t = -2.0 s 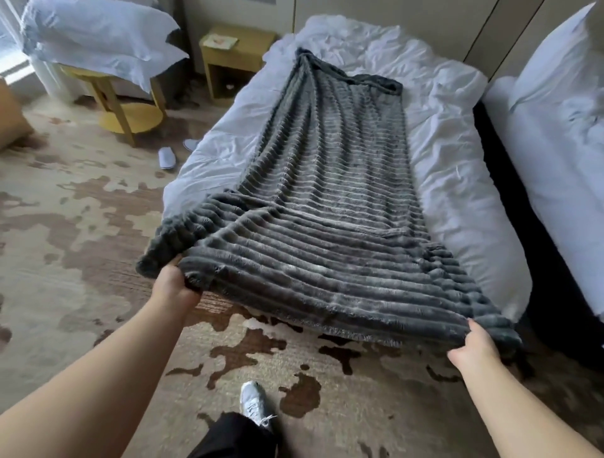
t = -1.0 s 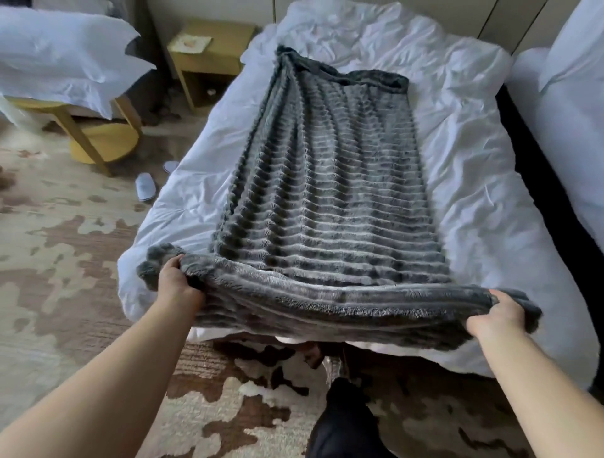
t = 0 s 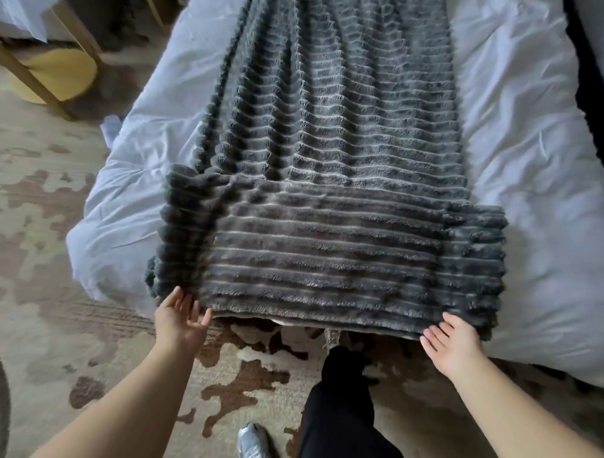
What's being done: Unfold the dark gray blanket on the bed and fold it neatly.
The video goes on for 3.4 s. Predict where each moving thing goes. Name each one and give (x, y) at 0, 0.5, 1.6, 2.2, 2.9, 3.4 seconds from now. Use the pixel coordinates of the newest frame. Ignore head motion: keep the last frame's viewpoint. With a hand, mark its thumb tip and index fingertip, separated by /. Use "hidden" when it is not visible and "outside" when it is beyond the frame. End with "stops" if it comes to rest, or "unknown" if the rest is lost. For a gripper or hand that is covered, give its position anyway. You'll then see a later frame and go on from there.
dark gray ribbed blanket: (335, 175) (332, 184) (326, 218) (330, 207) (332, 178) (332, 178)
left hand: (183, 286)/(189, 283) (195, 264)/(214, 265) (77, 341)/(112, 321) (112, 272)/(127, 274) (182, 243)/(185, 244) (189, 288)/(191, 304)
right hand: (442, 315)/(436, 323) (443, 311)/(431, 323) (539, 411)/(541, 408) (532, 342)/(533, 346) (453, 272)/(452, 279) (442, 320)/(435, 333)

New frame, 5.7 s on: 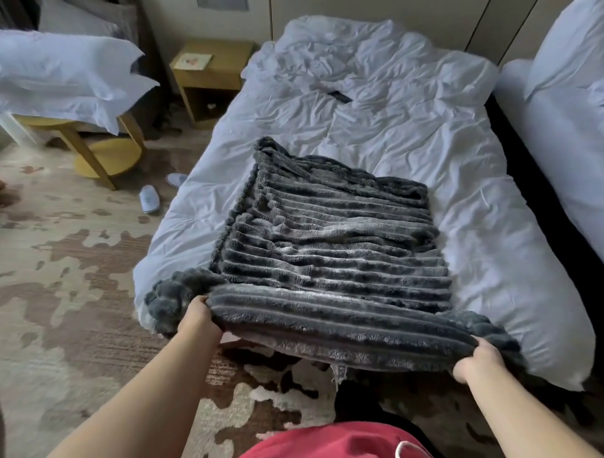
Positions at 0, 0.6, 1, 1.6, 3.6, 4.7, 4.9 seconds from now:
dark gray ribbed blanket: (332, 264) (339, 238) (339, 240) (375, 91) (349, 236) (343, 209) (328, 214)
left hand: (214, 294)/(222, 293) (236, 267)/(229, 281) (236, 270)/(243, 272) (270, 14)/(279, 7) (217, 218)/(230, 224) (280, 200)/(268, 193) (269, 202)/(243, 189)
right hand: (463, 332)/(467, 332) (425, 296)/(417, 300) (421, 305)/(408, 305) (495, 9)/(483, 13) (478, 267)/(470, 272) (360, 194)/(362, 195) (320, 181)/(324, 182)

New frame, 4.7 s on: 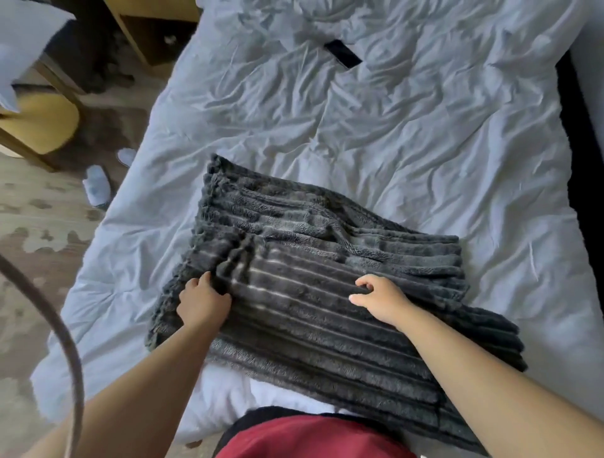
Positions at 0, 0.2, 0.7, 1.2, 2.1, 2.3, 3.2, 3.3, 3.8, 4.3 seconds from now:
dark gray ribbed blanket: (326, 288) (299, 291) (262, 280) (304, 275) (335, 288) (339, 285) (330, 339) (333, 343) (333, 315) (359, 303)
left hand: (226, 296)/(210, 276) (211, 296)/(170, 273) (168, 306)/(169, 308) (227, 230)/(236, 206) (306, 217)/(309, 189) (304, 212)/(307, 207) (300, 348)/(301, 320) (308, 347)/(312, 311) (408, 339)/(417, 297) (473, 285)/(472, 284)
right hand: (349, 295)/(354, 282) (290, 262)/(299, 251) (231, 245)/(231, 244) (343, 242)/(349, 237) (412, 255)/(426, 234) (420, 268)/(434, 258) (470, 394)/(469, 383) (473, 390)/(474, 378) (478, 341)/(475, 345) (461, 314)/(457, 316)

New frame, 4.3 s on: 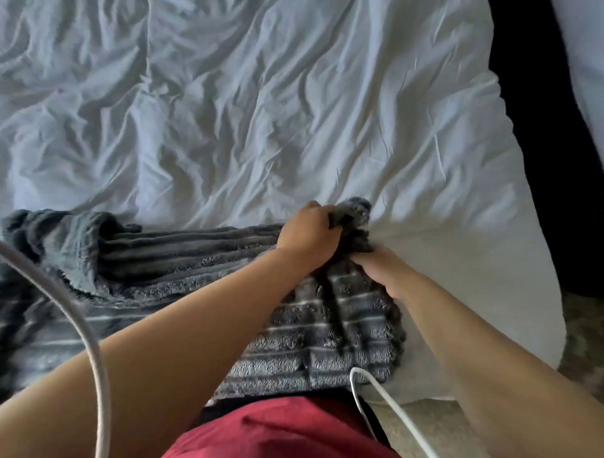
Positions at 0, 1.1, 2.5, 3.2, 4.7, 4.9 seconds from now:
dark gray ribbed blanket: (198, 283) (163, 317) (75, 312) (111, 315) (176, 327) (186, 326)
left hand: (334, 220)/(339, 216) (260, 287)/(241, 254) outside/(18, 263) outside/(1, 265) (114, 306)/(102, 284) (119, 311)/(100, 292)
right hand: (342, 253)/(341, 255) (365, 274)/(362, 273) (32, 293)/(15, 293) (95, 267)/(80, 249) (218, 313)/(201, 287) (298, 270)/(287, 264)

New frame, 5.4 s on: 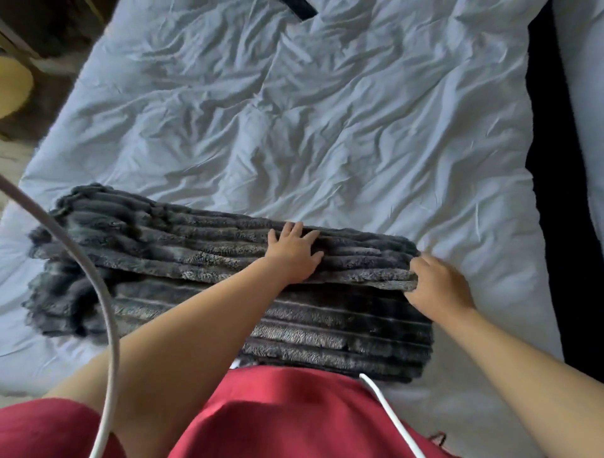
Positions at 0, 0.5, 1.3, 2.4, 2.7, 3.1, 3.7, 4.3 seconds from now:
dark gray ribbed blanket: (231, 269) (234, 286) (206, 277) (222, 292) (231, 283) (256, 289) (263, 298) (200, 294)
left hand: (321, 250)/(316, 226) (320, 278)/(315, 247) (174, 233)/(163, 210) (153, 269)/(153, 235) (270, 276)/(265, 253) (287, 298)/(272, 277) (295, 304)/(288, 288) (264, 316)/(267, 306)
right hand: (415, 293)/(418, 284) (344, 254)/(350, 232) (203, 250)/(210, 224) (290, 287)/(313, 266) (383, 291)/(393, 325) (388, 292)/(405, 300) (394, 290)/(388, 308) (247, 271)/(255, 282)

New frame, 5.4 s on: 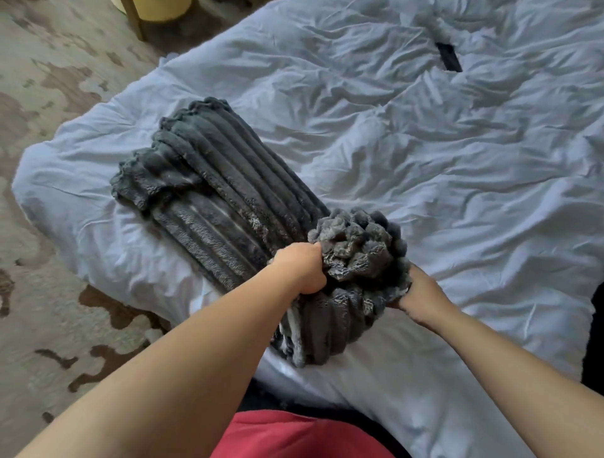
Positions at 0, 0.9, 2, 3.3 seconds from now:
dark gray ribbed blanket: (269, 231) (245, 219) (243, 210) (180, 142)
left hand: (316, 273)/(313, 256) (332, 284)/(304, 261) (269, 247)/(303, 223) (127, 123)/(136, 131)
right hand: (376, 298)/(377, 268) (323, 232)/(326, 221) (307, 242)/(303, 253) (144, 117)/(154, 125)

